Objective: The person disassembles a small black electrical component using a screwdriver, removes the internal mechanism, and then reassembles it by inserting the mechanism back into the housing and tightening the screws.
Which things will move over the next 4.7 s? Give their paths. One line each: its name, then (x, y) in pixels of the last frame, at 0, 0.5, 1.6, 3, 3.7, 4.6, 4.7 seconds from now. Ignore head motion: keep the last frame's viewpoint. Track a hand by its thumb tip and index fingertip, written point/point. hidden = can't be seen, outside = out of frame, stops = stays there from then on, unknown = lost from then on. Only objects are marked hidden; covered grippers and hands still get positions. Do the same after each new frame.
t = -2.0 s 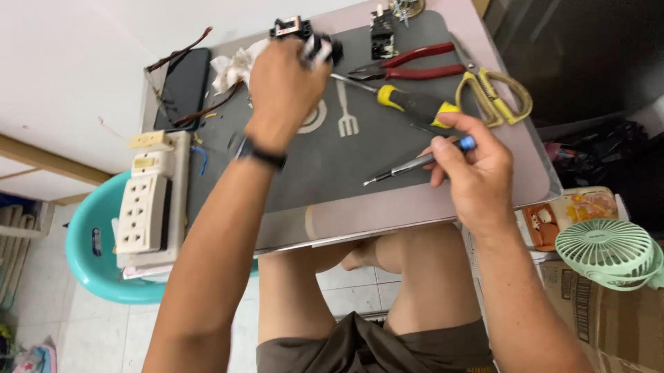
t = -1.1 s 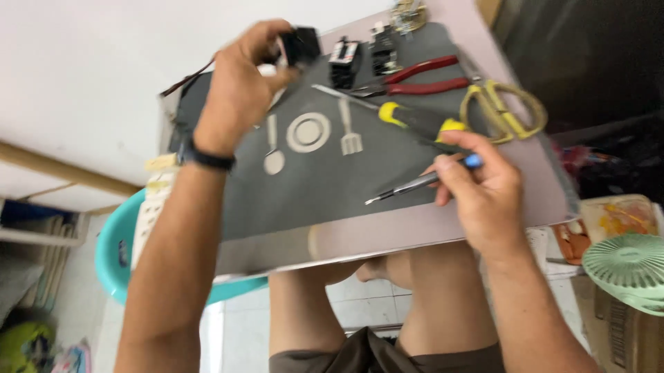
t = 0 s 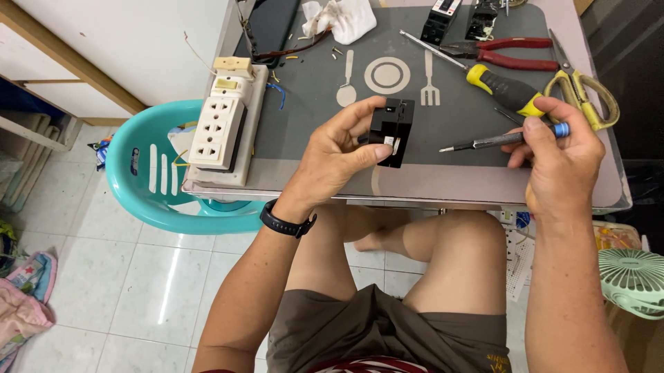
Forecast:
precision screwdriver with blue cap: (504, 139) (523, 133) (443, 123) (445, 129) (459, 128) (452, 134) (447, 129)
black circuit breaker base with mechanism: (400, 133) (385, 128) (380, 121) (392, 107) (400, 107) (401, 117) (399, 115)
black circuit breaker cover with white label: (383, 131) (367, 122) hidden hidden (387, 106) stops
left hand: (388, 149)/(386, 102) (363, 117)/(385, 94) (369, 104)/(373, 94) (405, 101)/(396, 98) (410, 116)/(392, 94) (413, 130)/(399, 94) (412, 126)/(396, 93)
right hand: (530, 118)/(533, 103) (556, 115)/(561, 104) (446, 115)/(454, 117) (455, 138)/(444, 148) (468, 119)/(465, 113) (453, 108)/(464, 180) (455, 119)/(458, 157)

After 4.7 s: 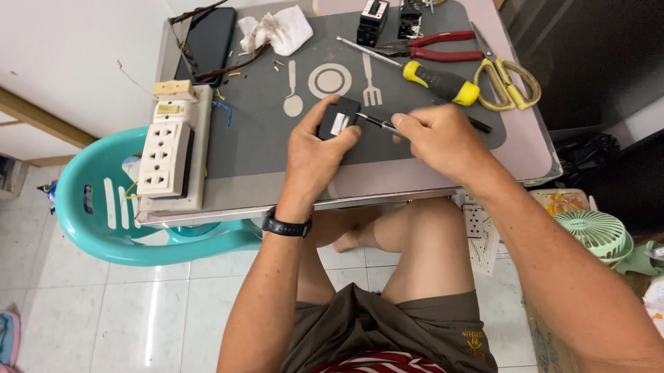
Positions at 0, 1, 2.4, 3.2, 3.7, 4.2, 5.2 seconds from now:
precision screwdriver with blue cap: (390, 127) (383, 124) (394, 129) (387, 137) (339, 164) (340, 161) (331, 150)
black circuit breaker base with mechanism: (344, 120) (344, 118) (347, 114) (306, 111) (306, 113) (319, 114) (312, 107)
black circuit breaker cover with white label: (331, 118) (330, 116) (335, 111) hidden hidden hidden (295, 102)
left hand: (358, 129)/(339, 99) (358, 128)/(339, 101) (359, 126)/(338, 94) (286, 88)/(306, 103) (287, 89)/(301, 79) (319, 102)/(309, 82) (304, 93)/(296, 82)
right hand: (395, 118)/(404, 152) (392, 120)/(405, 144) (386, 129)/(388, 120) (384, 146)/(383, 126) (345, 171)/(338, 156) (354, 162)/(360, 195) (340, 152)/(346, 183)

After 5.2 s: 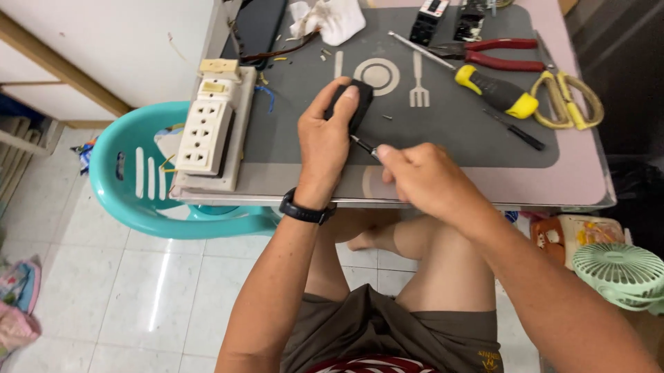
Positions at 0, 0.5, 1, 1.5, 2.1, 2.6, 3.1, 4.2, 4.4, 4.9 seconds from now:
precision screwdriver with blue cap: (372, 151) (387, 157) (374, 151) (378, 153) (385, 152) (383, 147) (402, 146) (478, 119) stops
left hand: (353, 89)/(345, 77) (348, 89)/(342, 77) (353, 96)/(355, 84) (352, 97)/(351, 81) (352, 96)/(350, 80) (364, 103)/(356, 77) (369, 102)/(356, 75) (382, 104)/(385, 115) (386, 94)/(380, 104) (392, 97)/(390, 105)
right hand: (382, 154)/(383, 186) (383, 164)/(399, 166) (387, 150)/(420, 177) (374, 165)/(391, 163) (380, 162)/(406, 163) (391, 154)/(404, 170) (405, 157)/(416, 148) (465, 151)/(470, 161) (469, 136)/(473, 137) (468, 129)/(474, 110)

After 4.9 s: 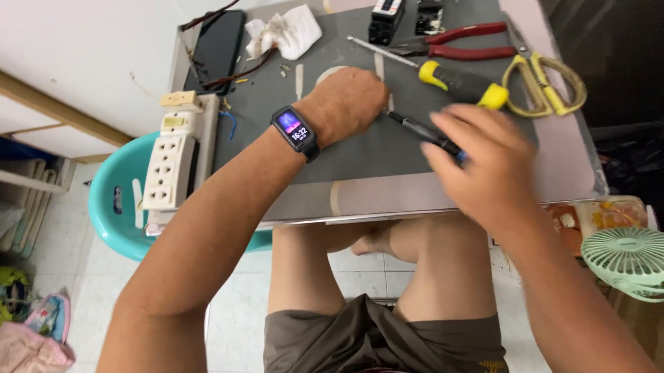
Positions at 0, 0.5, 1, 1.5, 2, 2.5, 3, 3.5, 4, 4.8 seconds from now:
precision screwdriver with blue cap: (425, 134) (424, 130) (429, 162) stops
black circuit breaker base with mechanism: hidden (312, 135) (337, 120) (347, 131) (351, 131) (357, 126) (358, 125) (357, 123) (357, 122) (363, 142)
black circuit breaker cover with white label: hidden (310, 119) (320, 116) (330, 126) (334, 127) (338, 119) (343, 111) (297, 109) (286, 143) (264, 143)
left hand: (363, 105)/(362, 113) (319, 56)/(313, 66) (323, 127)/(311, 101) (333, 141)/(322, 111) (334, 143)/(321, 107) (340, 133)/(340, 93) (340, 113)/(336, 71) (279, 93)/(296, 105) (305, 151)/(292, 110) (348, 165)/(334, 110)
right hand: (433, 137)/(435, 117) (438, 131)/(433, 124) (343, 134)/(352, 118) (335, 136)/(336, 121) (341, 137)/(342, 125) (351, 135)/(351, 98) (355, 132)/(353, 107) (360, 135)/(360, 104) (361, 139)/(360, 99) (377, 159)/(372, 122)

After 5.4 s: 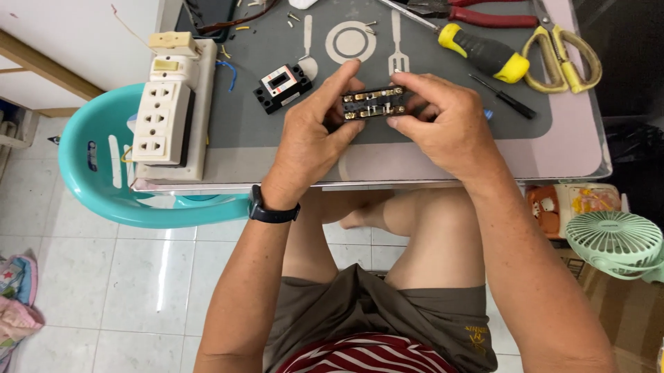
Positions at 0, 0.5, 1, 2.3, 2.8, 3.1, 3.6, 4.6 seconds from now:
left hand: (356, 126)/(357, 66) (240, 255)/(216, 192) unknown
right hand: (394, 121)/(392, 81) (391, 122)/(382, 89) (390, 124)/(382, 86) (379, 127)/(389, 96) (383, 122)/(392, 91) (385, 121)/(391, 96) (386, 123)/(391, 96) (411, 102)/(397, 82)

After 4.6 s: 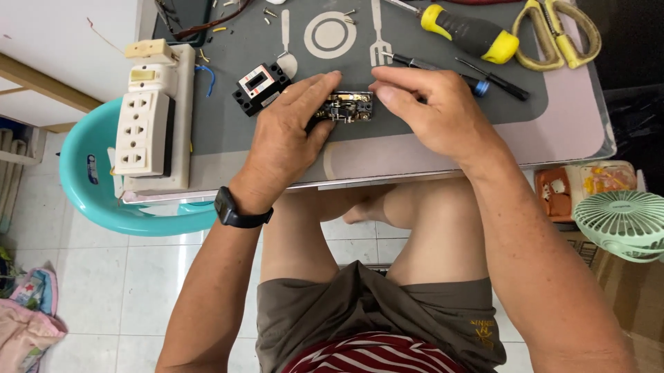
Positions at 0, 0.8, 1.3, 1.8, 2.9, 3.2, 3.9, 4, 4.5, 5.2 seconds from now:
black circuit breaker base with mechanism: (343, 107) (357, 113) (355, 112) (354, 107) (361, 105) (360, 104) (357, 103) (358, 102) (367, 99) (358, 115)
left hand: (326, 121)/(336, 75) (322, 119)/(349, 79) (323, 120)/(345, 80) (369, 127)/(338, 104) (336, 115)/(327, 71) (335, 116)/(321, 67) (337, 133)/(325, 65) (338, 135)/(327, 66) (339, 134)/(328, 67) (342, 133)/(342, 92)
right hand: (386, 94)/(372, 74) (376, 110)/(368, 81) (376, 112)/(369, 95) (377, 110)/(376, 97) (380, 113)/(379, 101) (380, 113)/(379, 100) (385, 105)/(380, 93) (386, 103)/(381, 91) (395, 85)/(388, 77) (386, 104)/(377, 87)

